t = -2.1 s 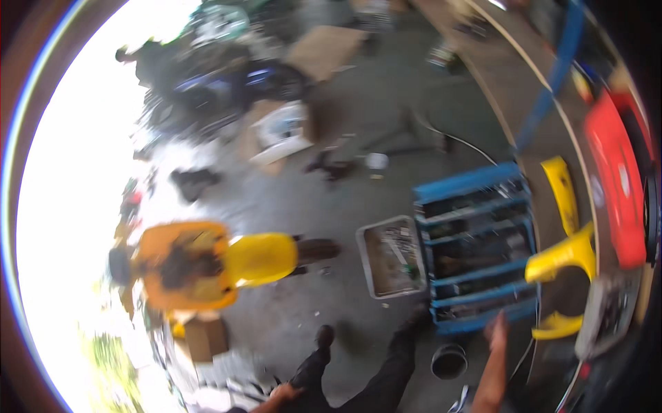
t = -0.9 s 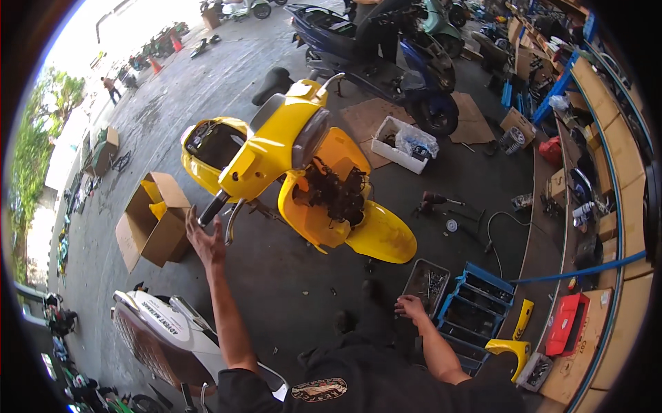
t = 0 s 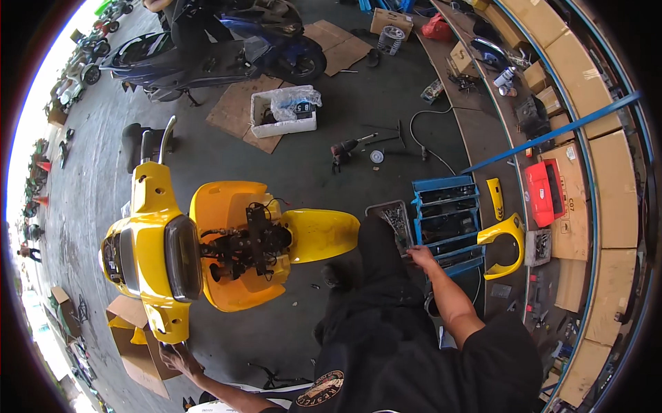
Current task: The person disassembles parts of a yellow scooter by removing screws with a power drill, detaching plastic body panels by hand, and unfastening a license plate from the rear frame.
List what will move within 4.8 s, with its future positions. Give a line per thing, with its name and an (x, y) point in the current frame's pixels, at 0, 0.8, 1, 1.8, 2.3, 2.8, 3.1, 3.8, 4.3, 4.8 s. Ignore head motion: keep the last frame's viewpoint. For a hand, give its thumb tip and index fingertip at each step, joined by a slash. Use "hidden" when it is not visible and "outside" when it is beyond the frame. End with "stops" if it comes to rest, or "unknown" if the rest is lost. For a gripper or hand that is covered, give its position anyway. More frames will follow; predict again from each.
red and black cordless drill: (342, 151) (342, 151) (342, 151) (342, 151) (342, 151) (341, 132) (345, 134) (352, 144) (361, 121) (351, 122)
short chrome socket: hidden hidden hidden hidden hidden (369, 169) (363, 157) (353, 159) (351, 120) (348, 110)
long metal driver bit: (367, 137) (367, 137) (365, 144) (379, 230) hidden hidden hidden hidden hidden hidden
left hand: (171, 340)/(158, 341) (376, 187)/(367, 179) (357, 164)/(349, 148) (372, 223)/(366, 224) (365, 200)/(358, 197) (355, 158)/(356, 151) (355, 159)/(356, 154) (347, 160)/(346, 155) (354, 128)/(348, 123) (347, 122)/(343, 114)
right hand: (407, 250)/(407, 250) (373, 148)/(368, 143) (375, 145)/(372, 143) (396, 244)/(396, 247) (406, 221)/(412, 222) (369, 167)/(369, 169) (364, 153)/(363, 157) (389, 159)/(385, 167) (401, 194)/(403, 200) (387, 164)/(386, 171)

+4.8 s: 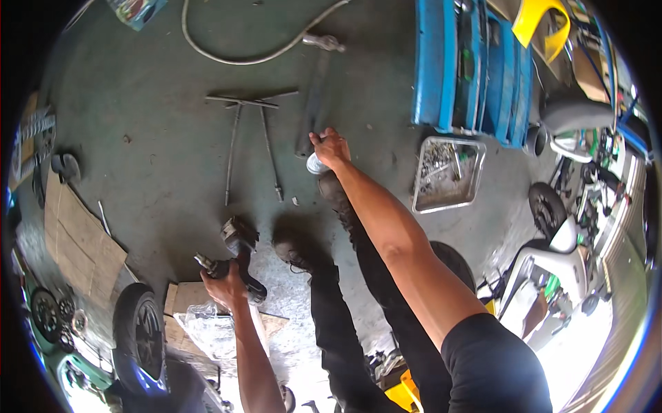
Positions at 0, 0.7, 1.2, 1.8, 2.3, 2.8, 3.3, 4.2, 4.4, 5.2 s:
red and black cordless drill: (236, 260) (225, 261) (221, 266) (217, 257) (276, 311) outside outside outside outside outside
metal tray of screws: (449, 173) (448, 172) (418, 158) (422, 172) (422, 172) (422, 172) (422, 172) hidden hidden hidden
small round white lid: (316, 164) (316, 164) (326, 174) (336, 184) hidden hidden hidden hidden hidden hidden
short chrome socket: (201, 259) (182, 256) (178, 257) (173, 245) (241, 286) outside outside outside (461, 412) (461, 412)
left hand: (235, 265)/(211, 265) (214, 260)/(196, 257) (204, 258)/(197, 255) (208, 252)/(199, 247) (272, 308)/(243, 287) outside outside (453, 407)/(455, 400) (457, 407)/(461, 398) (455, 405)/(461, 394)
right hand: (312, 134)/(325, 136) (394, 165)/(399, 165) (354, 174)/(367, 163) (342, 193)/(343, 195) (366, 333)/(369, 324) outside outside outside outside/(439, 412) outside

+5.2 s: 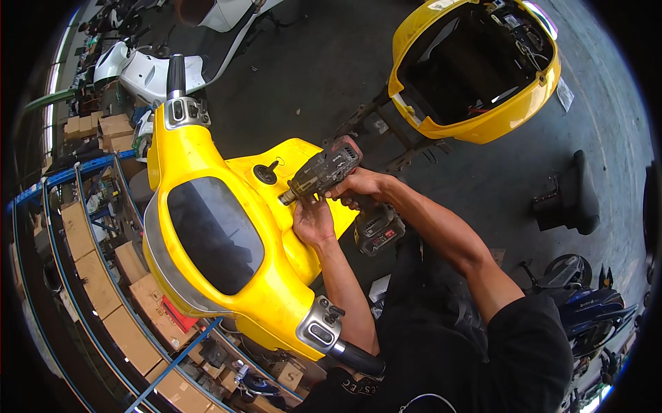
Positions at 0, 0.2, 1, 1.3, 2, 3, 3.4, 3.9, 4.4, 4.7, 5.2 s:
red and black cordless drill: (328, 170) (329, 168) (336, 169) (342, 165) (457, 150) (432, 181) (444, 175) (459, 168) (441, 177) (426, 223) (383, 278)
chrome bag hook: (285, 199) (285, 199) (285, 199) (285, 199) hidden (314, 193) (297, 189) stops
short chrome socket: (287, 198) (287, 198) (289, 196) (294, 191) (397, 162) (377, 198) (390, 184) (403, 173) (389, 193) hidden hidden
left hand: (298, 201)/(292, 183) (299, 201)/(291, 184) (303, 198)/(291, 183) (302, 199)/(286, 186) (298, 187)/(296, 173) (304, 187)/(301, 179) (305, 188)/(301, 185) (296, 185)/(292, 181) (325, 183)/(329, 168) (373, 217)/(385, 213) (343, 282)/(350, 283)
right hand: (328, 196)/(330, 197) (329, 194)/(331, 195) (335, 193)/(338, 195) (338, 190)/(344, 193) (448, 177)/(446, 173) (427, 210)/(427, 206) (438, 203)/(439, 198) (452, 195)/(449, 186) (444, 206)/(440, 198) (446, 240)/(423, 215) (444, 185)/(445, 178)

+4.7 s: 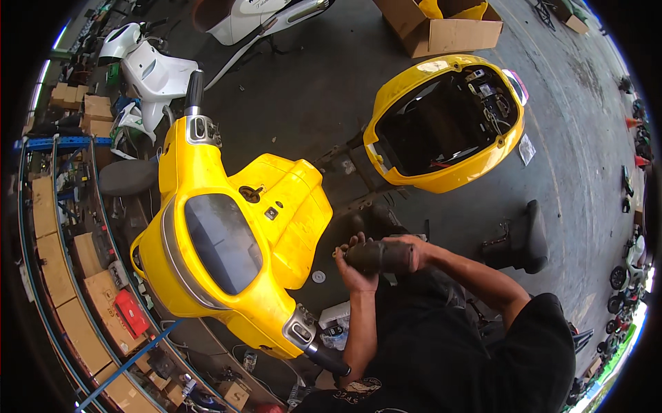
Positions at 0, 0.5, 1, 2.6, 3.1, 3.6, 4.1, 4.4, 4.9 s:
red and black cordless drill: (381, 257) (334, 313) hidden (301, 286) (298, 284) hidden hidden hidden hidden
large yellow inner leg shield panel: (287, 212) (287, 212) (287, 212) (287, 212) (287, 212) (287, 212) (287, 212) (287, 212) (289, 252)
scooter key on a ring: (257, 191) (257, 191) (257, 191) hidden hidden hidden hidden (245, 182) (279, 166)
left hand: (336, 248)/(346, 246) (299, 305)/(306, 306) (275, 310)/(279, 307) (279, 300)/(280, 295) (281, 302)/(283, 296) (258, 294)/(257, 286) (255, 310)/(252, 306) (294, 285)/(271, 280) (300, 265)/(287, 263)
right hand: (397, 273)/(378, 250) (399, 226)/(400, 220) (374, 199)/(374, 190) (326, 225)/(325, 223) (286, 270)/(278, 264) (338, 251)/(329, 245) (261, 179)/(254, 165) (240, 179)/(233, 168) (281, 142)/(277, 140)

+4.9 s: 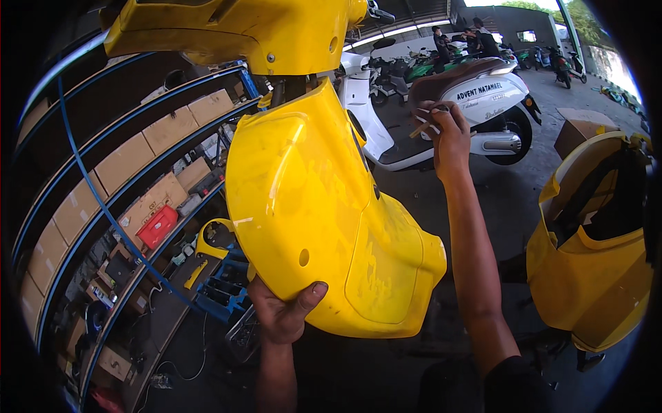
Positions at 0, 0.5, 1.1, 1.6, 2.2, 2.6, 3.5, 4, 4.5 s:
large yellow inner leg shield panel: (331, 222) (330, 220) (359, 208) (396, 177) (396, 161) (384, 190) (321, 237) (327, 244) (312, 253)
left hand: (318, 285)/(304, 256) (313, 290)/(302, 257) (359, 274)/(358, 256) (419, 238)/(405, 218) (438, 207)/(419, 175) (398, 251)/(388, 239) (205, 196)/(217, 183) (207, 192)/(221, 177) (190, 183)/(212, 172)
right hand: (438, 110)/(435, 106) (363, 125)/(362, 134) (377, 118)/(364, 131) (445, 199)/(427, 211) (415, 170)/(400, 184) (376, 102)/(371, 117) (413, 100)/(419, 120) (406, 103)/(409, 123) (408, 110)/(408, 131)

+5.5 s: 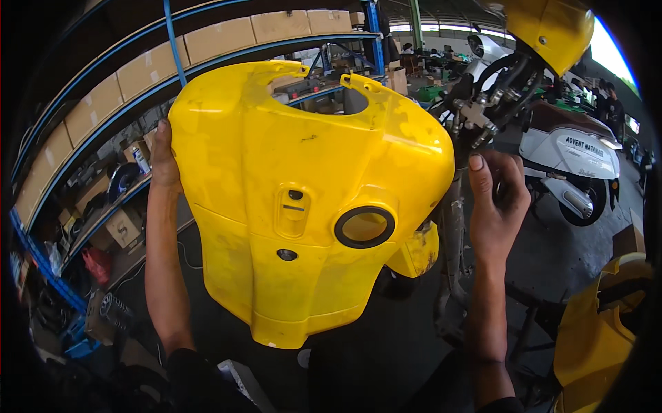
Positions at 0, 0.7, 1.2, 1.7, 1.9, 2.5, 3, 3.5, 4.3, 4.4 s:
large yellow inner leg shield panel: (300, 201) (195, 264) (164, 284) (160, 286) (170, 293) (182, 299) (173, 299) (170, 309) stops
chrome bag hook: (536, 165) (536, 165) (346, 353) (320, 265) (316, 269) (298, 241) (288, 247) stops
right hand: (472, 160)/(476, 163) (369, 386)/(372, 383) (343, 362)/(353, 351) (316, 263)/(316, 256) (318, 267)/(318, 262) (294, 237)/(304, 231) (317, 301)/(320, 301) (318, 365)/(309, 363) (269, 298)/(266, 274) (270, 302)/(265, 277)

